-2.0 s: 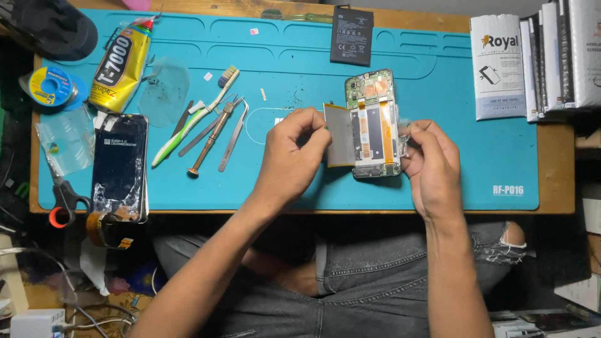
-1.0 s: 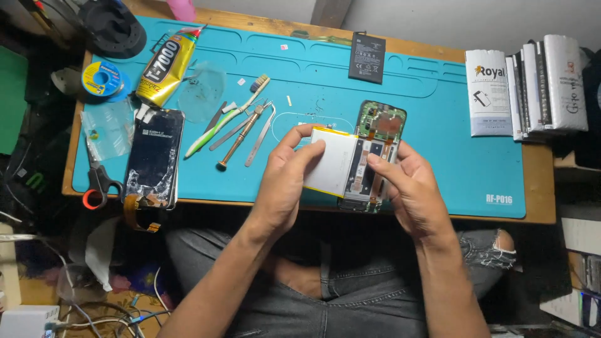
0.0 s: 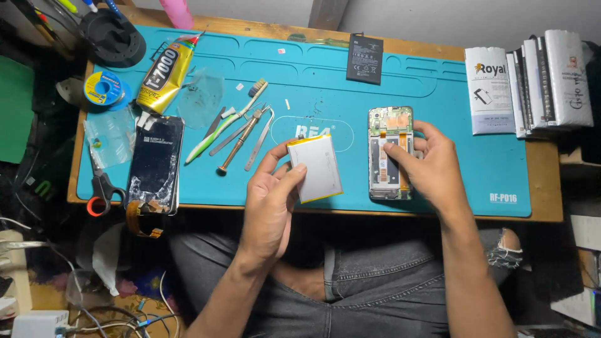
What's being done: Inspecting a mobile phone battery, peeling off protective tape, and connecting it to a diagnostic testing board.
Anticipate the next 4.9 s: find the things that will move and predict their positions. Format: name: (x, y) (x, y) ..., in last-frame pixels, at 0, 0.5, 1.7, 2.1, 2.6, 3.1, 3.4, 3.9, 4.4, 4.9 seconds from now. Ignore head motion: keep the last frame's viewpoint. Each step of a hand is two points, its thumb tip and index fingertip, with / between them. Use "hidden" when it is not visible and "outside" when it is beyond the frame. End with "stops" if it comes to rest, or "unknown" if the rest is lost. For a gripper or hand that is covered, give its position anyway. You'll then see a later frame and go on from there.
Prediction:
silver phone battery with yellow edges: (316, 168) (337, 180) (329, 175) (330, 155) (332, 155) (325, 161) (325, 162) (326, 164) (325, 165) (311, 173)
thin dark metal pry tool: (213, 124) (213, 124) (213, 124) (213, 124) (222, 118) (298, 155) (303, 158) (295, 158) (306, 175) (281, 152)
left hand: (302, 168)/(298, 145) (329, 174)/(319, 158) (311, 178)/(307, 173) (202, 123)/(204, 121) (204, 130)/(214, 142) (287, 161)/(298, 155) (298, 163)/(305, 161) (285, 164)/(293, 161) (298, 180)/(304, 177) (274, 156)/(279, 150)
right hand: (384, 147)/(396, 126) (368, 166)/(373, 139) (327, 171)/(321, 154) (333, 151)/(328, 134) (333, 157)/(334, 128) (328, 158)/(320, 130) (331, 158)/(324, 128) (331, 159)/(324, 128) (328, 161)/(319, 131) (313, 176)/(318, 164)

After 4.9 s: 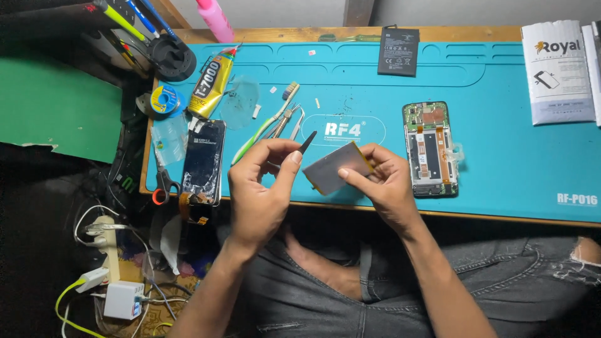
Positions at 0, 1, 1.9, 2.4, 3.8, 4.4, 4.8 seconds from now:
silver phone battery with yellow edges: (339, 169) (351, 176) (335, 178) (345, 201) (340, 201) (350, 221) (338, 196)
thin dark metal pry tool: (303, 147) (327, 172) (250, 127) stops
left hand: (296, 151)/(301, 145) (315, 176)/(322, 174) (325, 169)/(330, 172) (329, 183)/(335, 185) (329, 206)/(336, 191) (303, 238)/(315, 195) (325, 207)/(323, 192)
right hand: (340, 171)/(346, 160) (352, 155)/(343, 170) (332, 198)/(320, 190) (363, 189)/(353, 180) (357, 221)/(351, 224) (359, 230)/(366, 226) (354, 203)/(352, 195)

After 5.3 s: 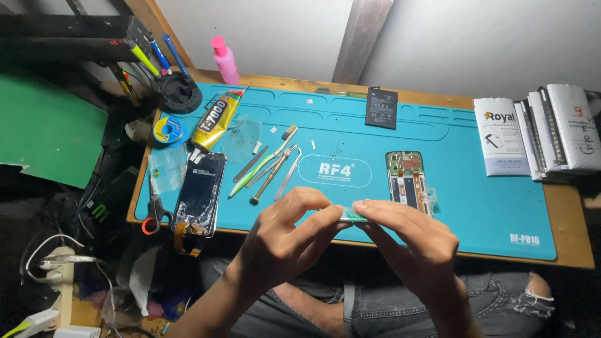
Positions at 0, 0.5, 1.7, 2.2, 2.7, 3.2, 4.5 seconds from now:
silver phone battery with yellow edges: (348, 215) (350, 189) (342, 184) (340, 181) (342, 176) (348, 189) (355, 204)
left hand: (341, 223)/(337, 210) (344, 197)/(338, 189) (342, 187)/(317, 186) (334, 175)/(312, 182) (335, 178)/(316, 187) (349, 196)/(326, 188) (343, 213)/(338, 190)
right hand: (362, 223)/(360, 211) (362, 198)/(361, 186) (353, 194)/(351, 183) (358, 185)/(348, 184) (356, 180)/(351, 176) (364, 199)/(366, 191) (362, 211)/(365, 200)

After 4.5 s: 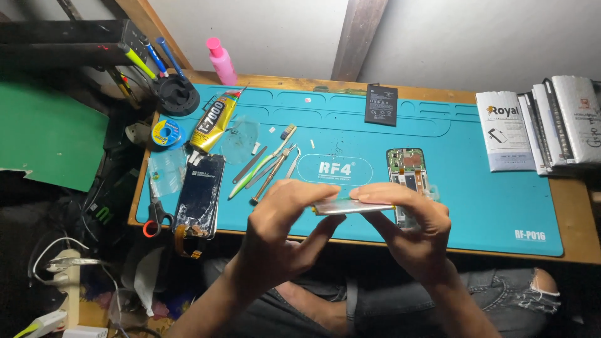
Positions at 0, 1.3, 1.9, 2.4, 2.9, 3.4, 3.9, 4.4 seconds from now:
silver phone battery with yellow edges: (353, 206) (345, 190) (351, 175) (344, 166) (343, 169) (342, 184) (344, 182) (347, 183)
left hand: (340, 216)/(334, 193) (344, 196)/(317, 193) (338, 179)/(347, 170) (336, 168)/(334, 166) (338, 170)/(335, 160) (333, 183)/(319, 183) (334, 184)/(316, 192) (333, 182)/(314, 191)
right hand: (360, 212)/(363, 202) (354, 199)/(351, 188) (362, 180)/(352, 176) (350, 169)/(347, 168) (353, 172)/(349, 173) (353, 187)/(347, 181) stops

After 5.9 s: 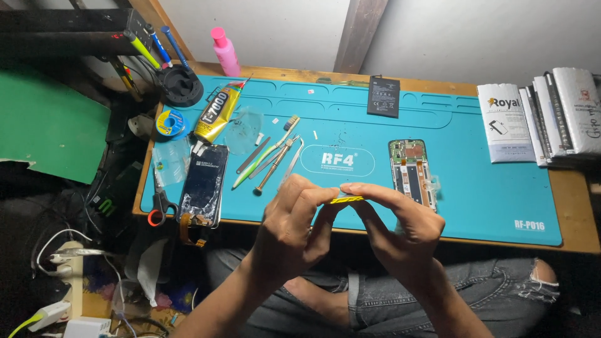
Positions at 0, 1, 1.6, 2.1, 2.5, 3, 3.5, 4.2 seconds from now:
silver phone battery with yellow edges: (347, 197) (345, 193) (342, 194) (345, 197) (349, 197) (338, 205) (345, 209) (338, 207)
left hand: (336, 202)/(335, 193) (356, 210)/(337, 180) (348, 208)/(337, 181) (340, 206)/(336, 185) (328, 209)/(339, 187) (336, 220)/(328, 199) (331, 215)/(327, 209) (320, 202)/(321, 202)
right hand: (350, 203)/(354, 189) (355, 210)/(355, 196) (357, 203)/(353, 200) (356, 202)/(355, 202) (356, 200)/(355, 194) (352, 216)/(356, 211) (350, 218)/(359, 206) (350, 202)/(349, 189)

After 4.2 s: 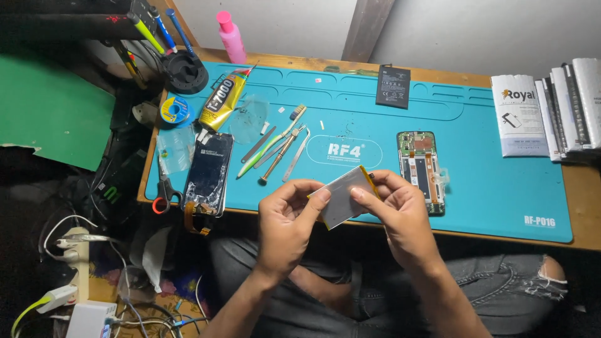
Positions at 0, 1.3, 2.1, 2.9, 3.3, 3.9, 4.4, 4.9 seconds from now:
silver phone battery with yellow edges: (344, 197) (325, 235) (331, 235) (335, 229) (337, 226) (360, 196) (326, 236) (324, 243)
left hand: (326, 192)/(327, 192) (349, 163)/(322, 133) (355, 160)/(323, 127) (358, 159)/(325, 124) (339, 148)/(319, 120) (347, 201)/(350, 191) (331, 160)/(325, 152) (353, 153)/(326, 119)
right hand: (356, 192)/(356, 180) (311, 232)/(305, 242) (316, 237)/(324, 252) (324, 239)/(330, 259) (321, 238)/(329, 251) (384, 207)/(371, 194) (326, 236)/(322, 237) (323, 232)/(311, 247)

